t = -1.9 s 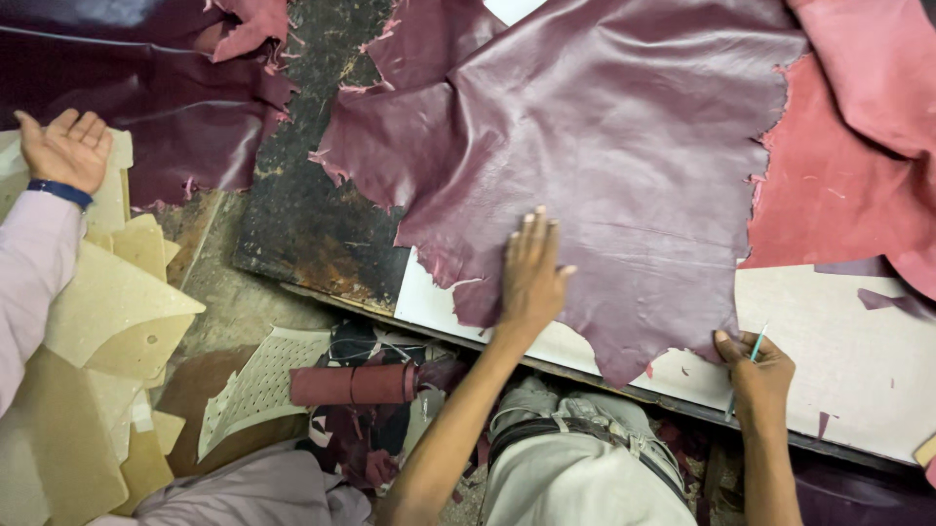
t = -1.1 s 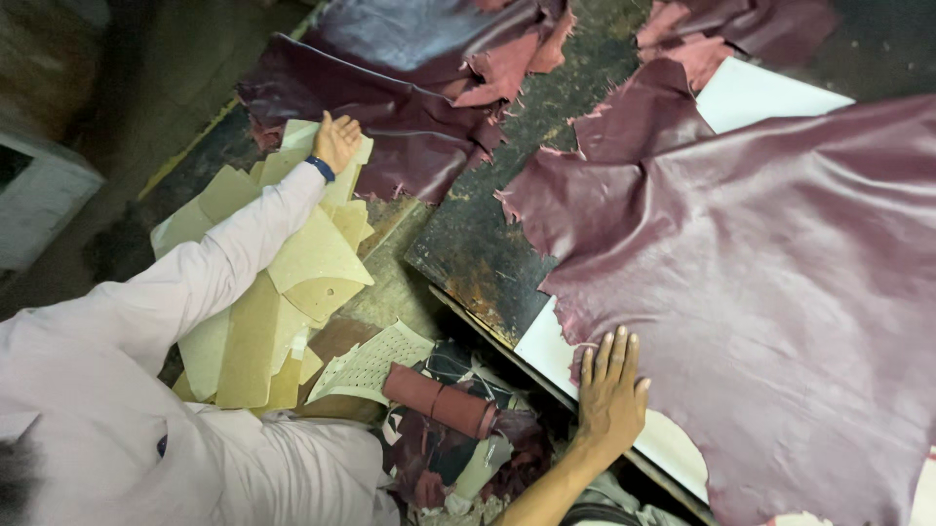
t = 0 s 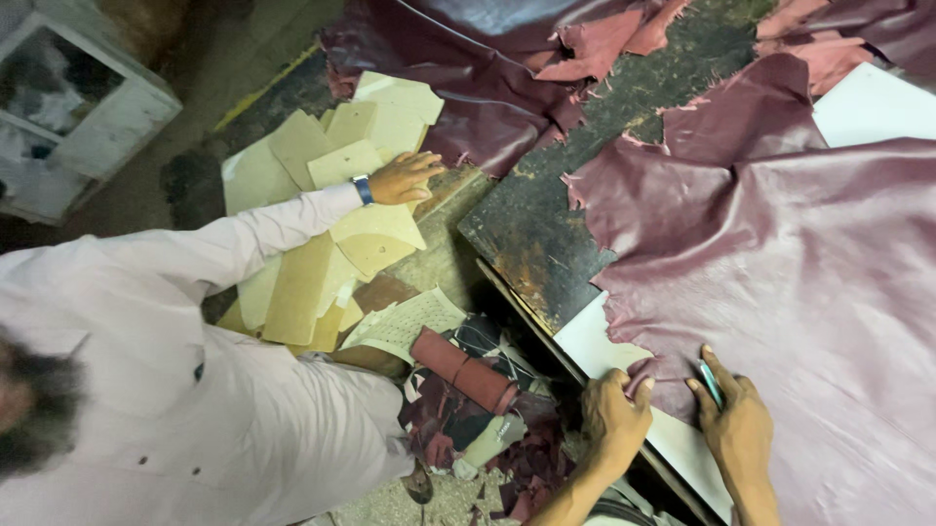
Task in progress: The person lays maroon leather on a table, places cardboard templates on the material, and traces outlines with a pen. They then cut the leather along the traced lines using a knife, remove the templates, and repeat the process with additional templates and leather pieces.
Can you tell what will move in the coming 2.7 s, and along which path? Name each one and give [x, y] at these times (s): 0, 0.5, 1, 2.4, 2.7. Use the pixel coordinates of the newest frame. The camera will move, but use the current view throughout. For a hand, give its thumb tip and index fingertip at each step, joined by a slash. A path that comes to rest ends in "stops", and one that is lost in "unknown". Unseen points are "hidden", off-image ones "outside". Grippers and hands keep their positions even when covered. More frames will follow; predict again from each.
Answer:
large maroon leather hide: [826, 314] [875, 303] [888, 312] stops
teal-handled cutting knife: [711, 384] [731, 393] [732, 390] hidden hidden
left hand: [648, 383]/[630, 388] [642, 393]/[631, 394] [600, 402]/[591, 398] [516, 376]/[516, 367] [630, 378]/[616, 360]
right hand: [690, 382]/[705, 349] [705, 389]/[721, 361] [704, 388]/[721, 363] outside outside

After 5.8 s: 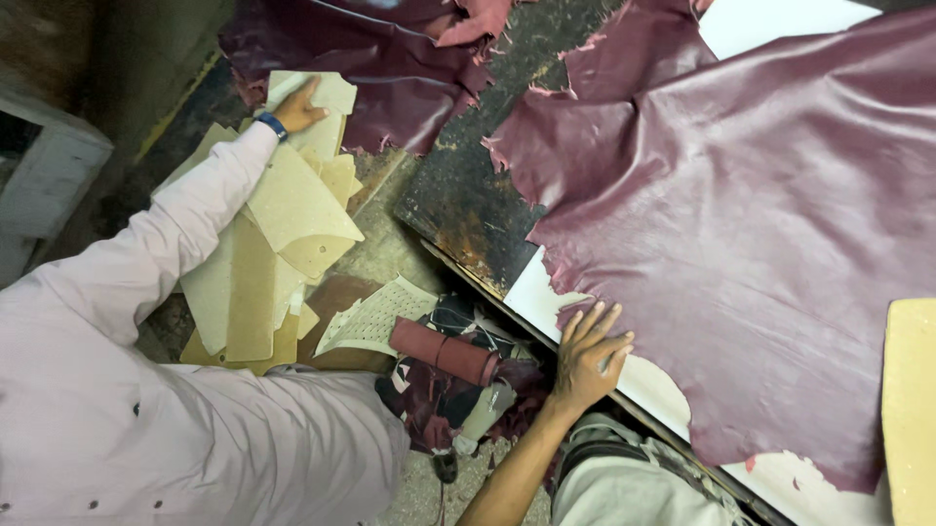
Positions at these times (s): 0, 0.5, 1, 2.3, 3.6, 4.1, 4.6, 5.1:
yellow notched cardboard template: hidden hidden hidden [856, 419] [753, 370] stops
teal-handled cutting knife: hidden hidden hidden outside [903, 481] [888, 506] stops
left hand: [627, 350]/[630, 336] [625, 342]/[628, 331] [625, 346]/[628, 335] [638, 358]/[630, 320] [632, 361]/[640, 349] [637, 367]/[644, 354] stops

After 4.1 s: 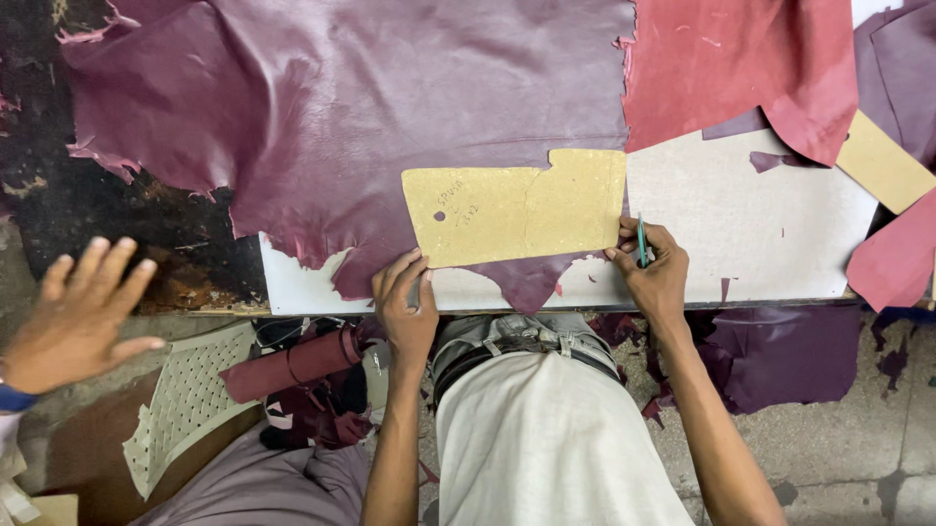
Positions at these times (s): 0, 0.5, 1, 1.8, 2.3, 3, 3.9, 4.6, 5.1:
yellow notched cardboard template: [515, 212] [512, 212] [513, 212] [518, 210] [520, 211] [550, 214] [511, 212] [505, 208] [502, 213]
teal-handled cutting knife: [641, 244] [642, 246] [644, 248] [645, 247] [620, 233] [628, 236] [644, 254] [654, 265] [629, 212]
left hand: [427, 273]/[424, 258] [423, 273]/[421, 260] [422, 272]/[423, 263] [416, 276]/[421, 262] [417, 289]/[421, 262] [511, 313]/[521, 283] [439, 265]/[418, 216] [424, 248]/[416, 203] [581, 248]/[587, 177]
right hand: [608, 254]/[619, 226] [606, 255]/[614, 228] [604, 257]/[615, 228] [604, 254]/[617, 223] [605, 252]/[610, 208] [614, 252]/[616, 217] [602, 254]/[613, 237] [628, 257]/[628, 240] [627, 218]/[634, 196]

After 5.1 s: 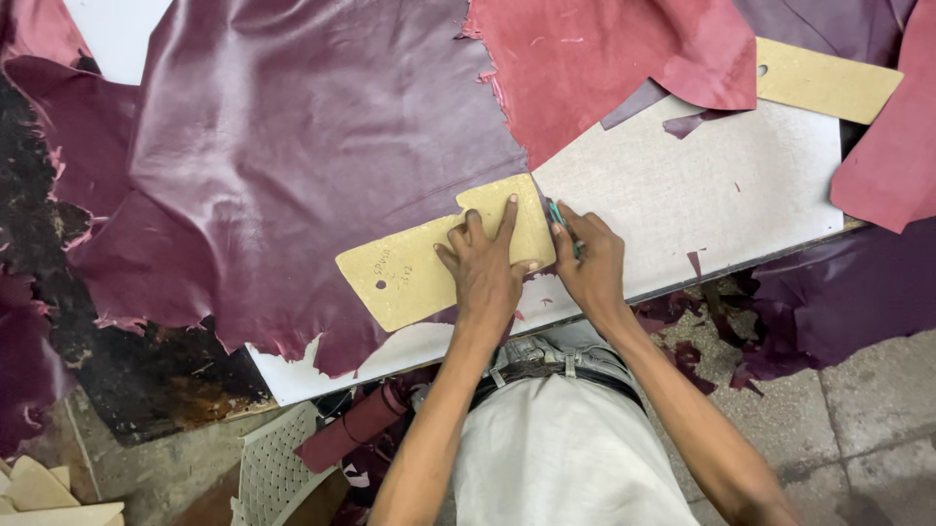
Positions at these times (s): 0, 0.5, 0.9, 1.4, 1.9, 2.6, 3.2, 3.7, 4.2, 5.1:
large maroon leather hide: [314, 124] [314, 124] [314, 124] [314, 124] [339, 142] [344, 112] [353, 137] stops
yellow notched cardboard template: [442, 260] [437, 267] [441, 263] [444, 260] [448, 258] [449, 252] [451, 247] [471, 243] [465, 252] [465, 253]
teal-handled cutting knife: [560, 221] [544, 199] [570, 292] [575, 243] outside [564, 115] [405, 208] [440, 207] [477, 206] [521, 106]
left hand: [531, 266]/[509, 201] [535, 274]/[527, 197] [536, 278]/[527, 195] [539, 272]/[524, 183] [536, 267]/[524, 177] [535, 261]/[518, 185] [484, 275]/[381, 262] [498, 278]/[421, 257] stops
right hand: [559, 227]/[561, 203] [544, 202]/[543, 181] [570, 288]/[570, 268] [568, 252]/[577, 238] outside [579, 113]/[566, 103] [432, 204]/[405, 189] [403, 255]/[365, 235] [503, 218]/[470, 202] [529, 165]/[496, 166]

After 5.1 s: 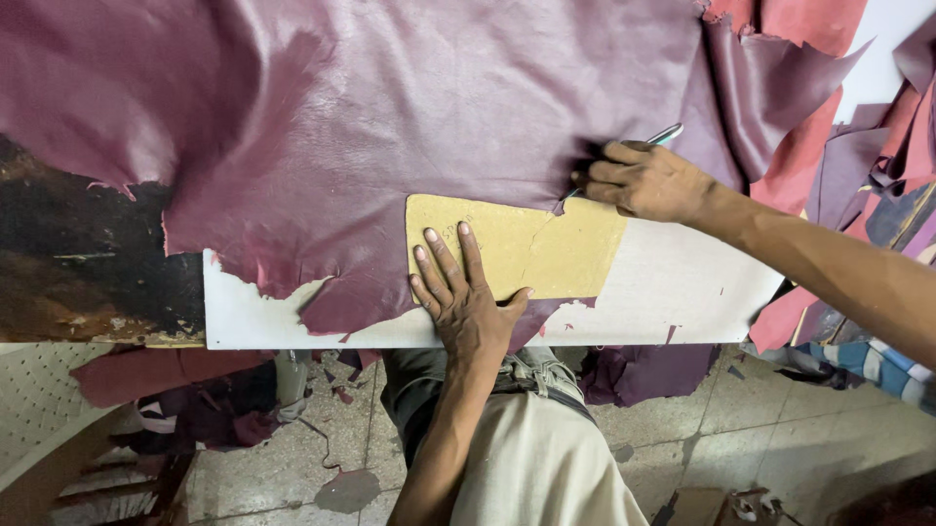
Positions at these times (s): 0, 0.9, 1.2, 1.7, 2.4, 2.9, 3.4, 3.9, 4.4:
yellow notched cardboard template: [512, 250] [491, 244] [488, 242] [510, 240] [519, 252] [522, 250] [506, 243] [477, 237] hidden
teal-handled cutting knife: [643, 148] [614, 206] [653, 248] [408, 244] [421, 334] [502, 316] [569, 301] [627, 288] hidden
left hand: [531, 292]/[459, 228] [505, 291]/[423, 222] [501, 282]/[427, 209] [461, 236]/[452, 209] [482, 243]/[478, 226] [487, 229]/[486, 219] [460, 218]/[466, 197] [440, 274]/[406, 240] outside
right hand: [610, 200]/[581, 182] [633, 235]/[621, 210] [661, 268]/[653, 252] [412, 257]/[411, 232] [434, 355]/[429, 320] [452, 332]/[423, 295] [613, 325]/[593, 287] [633, 293]/[626, 281] [746, 304]/[737, 307]

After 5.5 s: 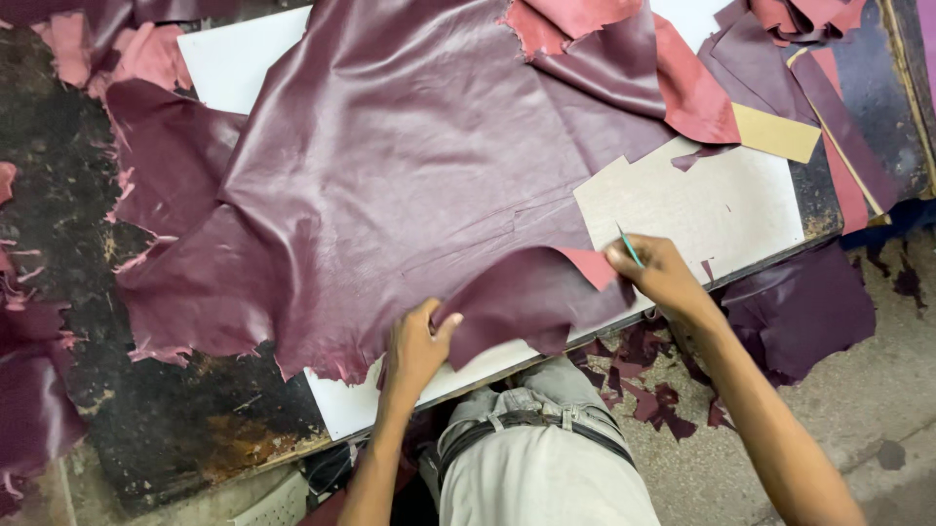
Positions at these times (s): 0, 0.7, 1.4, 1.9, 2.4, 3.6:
large maroon leather hide: [402, 161] [402, 161] [402, 161] [402, 161] [467, 123] [402, 122]
teal-handled cutting knife: [630, 248] [579, 271] outside outside [725, 113] [700, 34]
cut maroon leather panel: [519, 292] [515, 271] [831, 9] outside outside hidden
left hand: [464, 317]/[445, 305] [479, 288]/[456, 245] [709, 4]/outside [703, 117]/[705, 111] [605, 266]/[606, 254] [341, 309]/[332, 313]
right hand: [613, 251]/[607, 261] [568, 277]/[587, 271] [933, 17]/[910, 40] outside [703, 115]/[715, 96] [686, 38]/[693, 56]

